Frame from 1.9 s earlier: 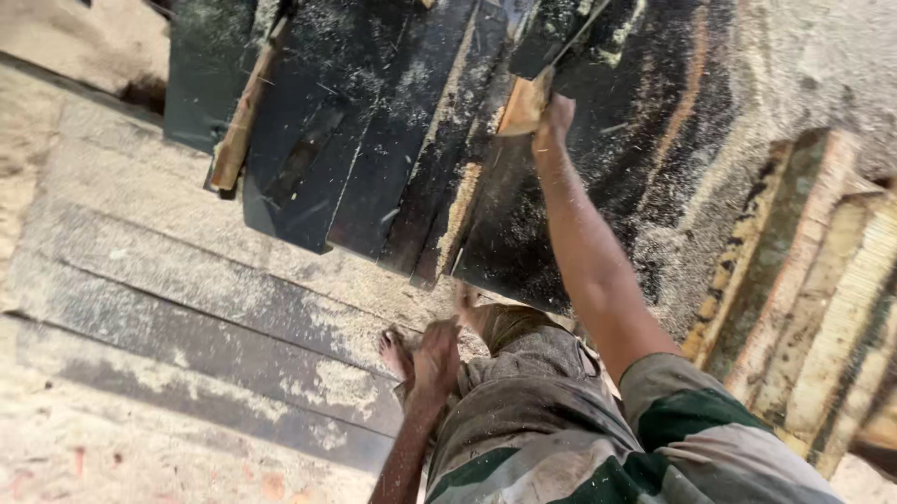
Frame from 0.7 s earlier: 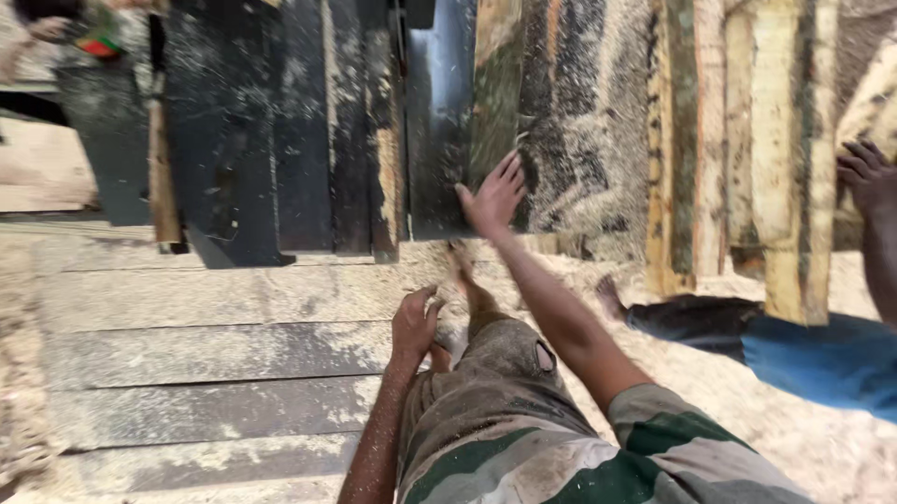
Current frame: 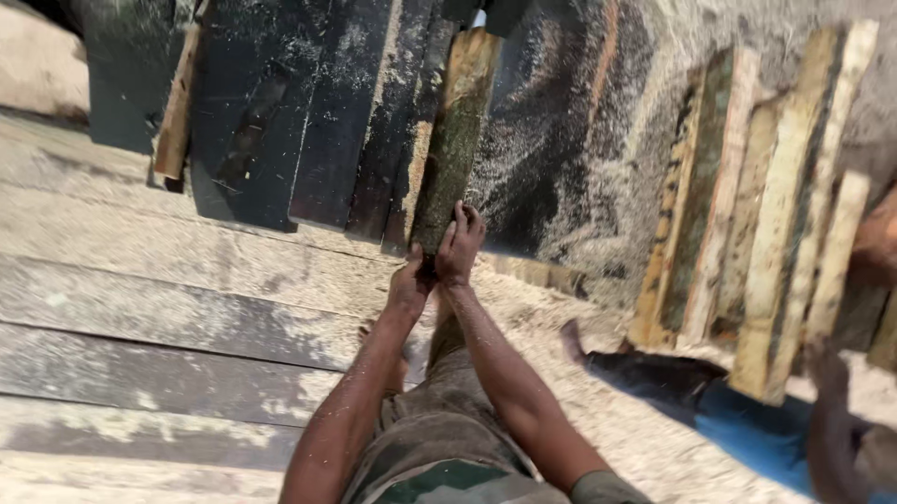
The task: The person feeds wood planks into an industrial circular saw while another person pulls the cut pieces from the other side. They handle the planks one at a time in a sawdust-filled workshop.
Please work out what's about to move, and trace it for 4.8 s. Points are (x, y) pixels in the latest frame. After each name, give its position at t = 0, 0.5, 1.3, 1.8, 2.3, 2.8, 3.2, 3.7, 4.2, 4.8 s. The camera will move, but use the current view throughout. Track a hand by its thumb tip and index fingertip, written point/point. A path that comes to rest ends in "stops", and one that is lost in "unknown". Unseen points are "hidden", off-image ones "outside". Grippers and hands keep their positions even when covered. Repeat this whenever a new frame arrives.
mossy green bark slab: (454, 140) (481, 53) hidden hidden hidden hidden hidden hidden hidden hidden
green bark plank with pinkish edge: (712, 196) (712, 196) (712, 196) (712, 196) (712, 196) (690, 219) (578, 221) (483, 229) (448, 152) (450, 128)
left hand: (415, 234)/(439, 242) (385, 346)/(364, 345) (373, 340)/(356, 334) (344, 407)/(331, 413) (376, 370)/(373, 380) (432, 304)/(410, 290) (533, 323)/(499, 275) (433, 357)/(446, 349) (422, 262)/(428, 287) (431, 254)/(436, 237)
right hand: (453, 201)/(461, 174) (494, 20)/(492, 4) (530, 187)/(535, 176) (527, 234)/(539, 220) (595, 254)/(611, 242) (644, 302)/(700, 310) (496, 332)/(499, 304) (428, 298)/(474, 270) (399, 196)/(457, 169) (420, 205)/(463, 167)

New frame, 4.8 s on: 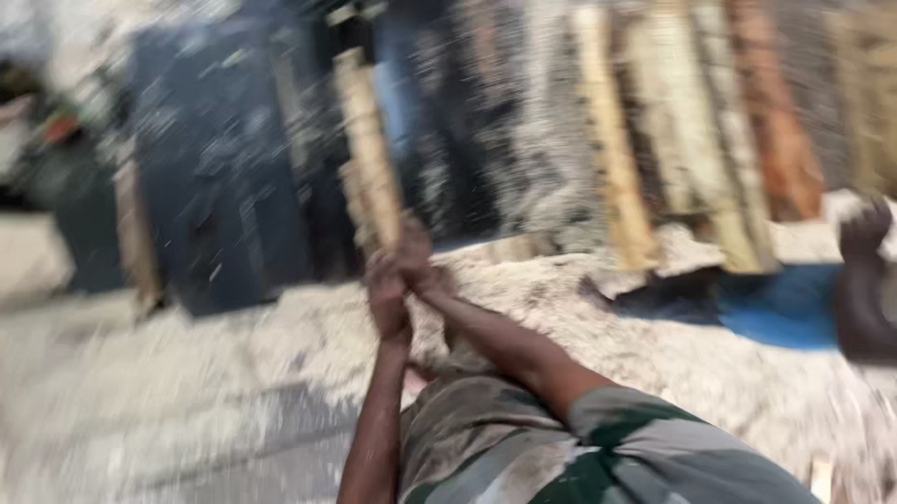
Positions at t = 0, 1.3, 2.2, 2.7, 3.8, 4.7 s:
green bark plank with pinkish edge: (369, 154) hidden (588, 93) (588, 93) (588, 93) (420, 278)
narrow yellow plank with black marks: (614, 140) (480, 232) (383, 192) (382, 197) (365, 96) (365, 96)
left hand: (397, 269)/(398, 252) (506, 375)/(464, 338) (394, 288)/(398, 302) (416, 344)/(396, 314) (364, 212)/(361, 187) (430, 396)/(435, 390)
right hand: (359, 230)/(386, 182) (485, 250)/(461, 247) (339, 206)/(400, 165) (404, 280)/(409, 250) (473, 97)/(502, 61) (394, 319)/(419, 274)

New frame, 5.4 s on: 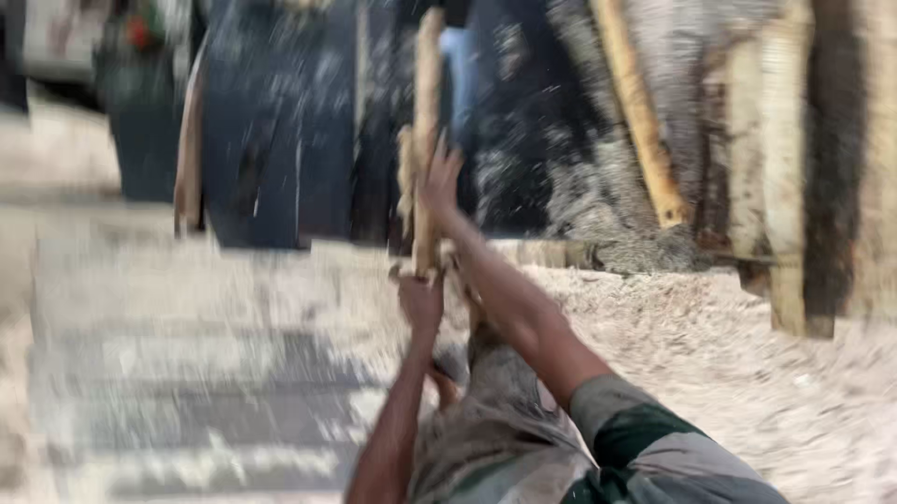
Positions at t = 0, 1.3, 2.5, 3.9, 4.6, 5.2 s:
narrow yellow plank with black marks: (638, 105) (525, 179) (422, 148) outside hidden hidden
short pale cream slab: (782, 140) (782, 140) (782, 140) (738, 150) (416, 154) (417, 102)
left hand: (442, 253)/(412, 255) (498, 307)/(476, 298) (423, 301)/(422, 270) (501, 307)/(501, 289) (438, 271)/(425, 236) (420, 205)/(408, 176)
right hand: (385, 141)/(430, 96) (483, 227)/(537, 207) (431, 245)/(439, 218) (699, 180)/(759, 158) (385, 185)/(461, 147) (436, 139)/(455, 126)

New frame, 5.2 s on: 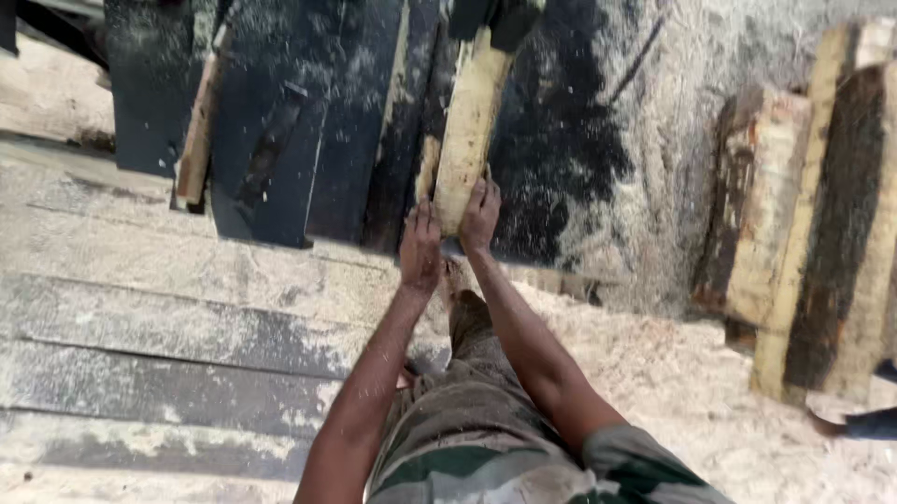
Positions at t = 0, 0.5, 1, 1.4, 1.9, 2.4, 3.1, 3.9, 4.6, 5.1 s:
short pale cream slab: (472, 129) outside outside outside outside outside outside outside (500, 201) (466, 117)
long yellow slab with dark bark: (848, 231) (848, 231) (848, 231) (844, 224) (518, 275) (461, 208) (462, 170) (484, 56) stops
left hand: (438, 218)/(431, 188) (486, 71)/(476, 52) (423, 321)/(406, 280) (437, 341)/(425, 310) (457, 374)/(444, 360) (446, 315)/(434, 317) (435, 314)/(430, 284) (443, 110)/(445, 58) (459, 320)/(461, 285) (445, 235)/(441, 198)
right hand: (472, 160)/(489, 146) (533, 13)/outside (689, 290)/(793, 302) (752, 280)/(867, 269) (492, 305)/(503, 286) (454, 218)/(477, 190) (467, 267)/(469, 243) (532, 63)/(536, 45) (459, 219)/(529, 190) (433, 111)/(493, 87)

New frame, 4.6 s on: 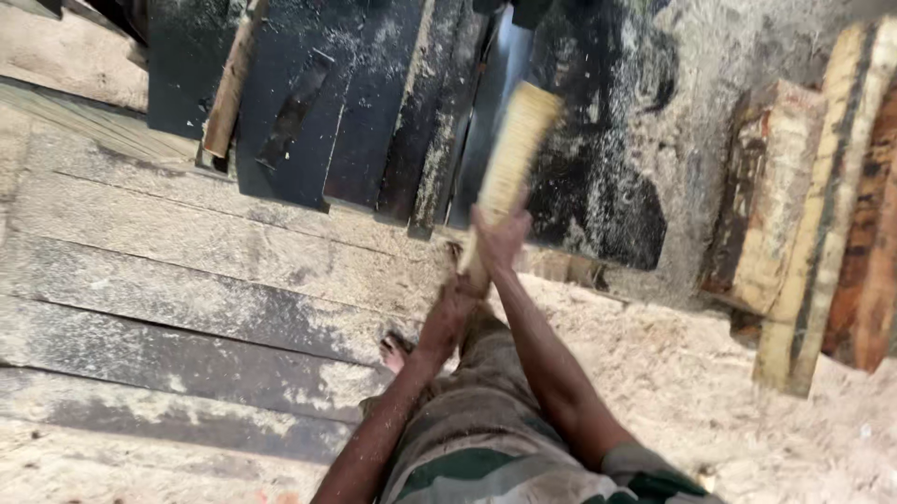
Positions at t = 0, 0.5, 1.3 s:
short pale cream slab: (507, 175) (480, 96) (500, 49)
long yellow slab with dark bark: (501, 41) (501, 41) (739, 103)
left hand: (462, 304)/(465, 268) (452, 218)/(451, 181) (455, 145)/(454, 129)
right hand: (467, 200)/(537, 176) (448, 92)/(507, 73) (683, 149)/(774, 126)

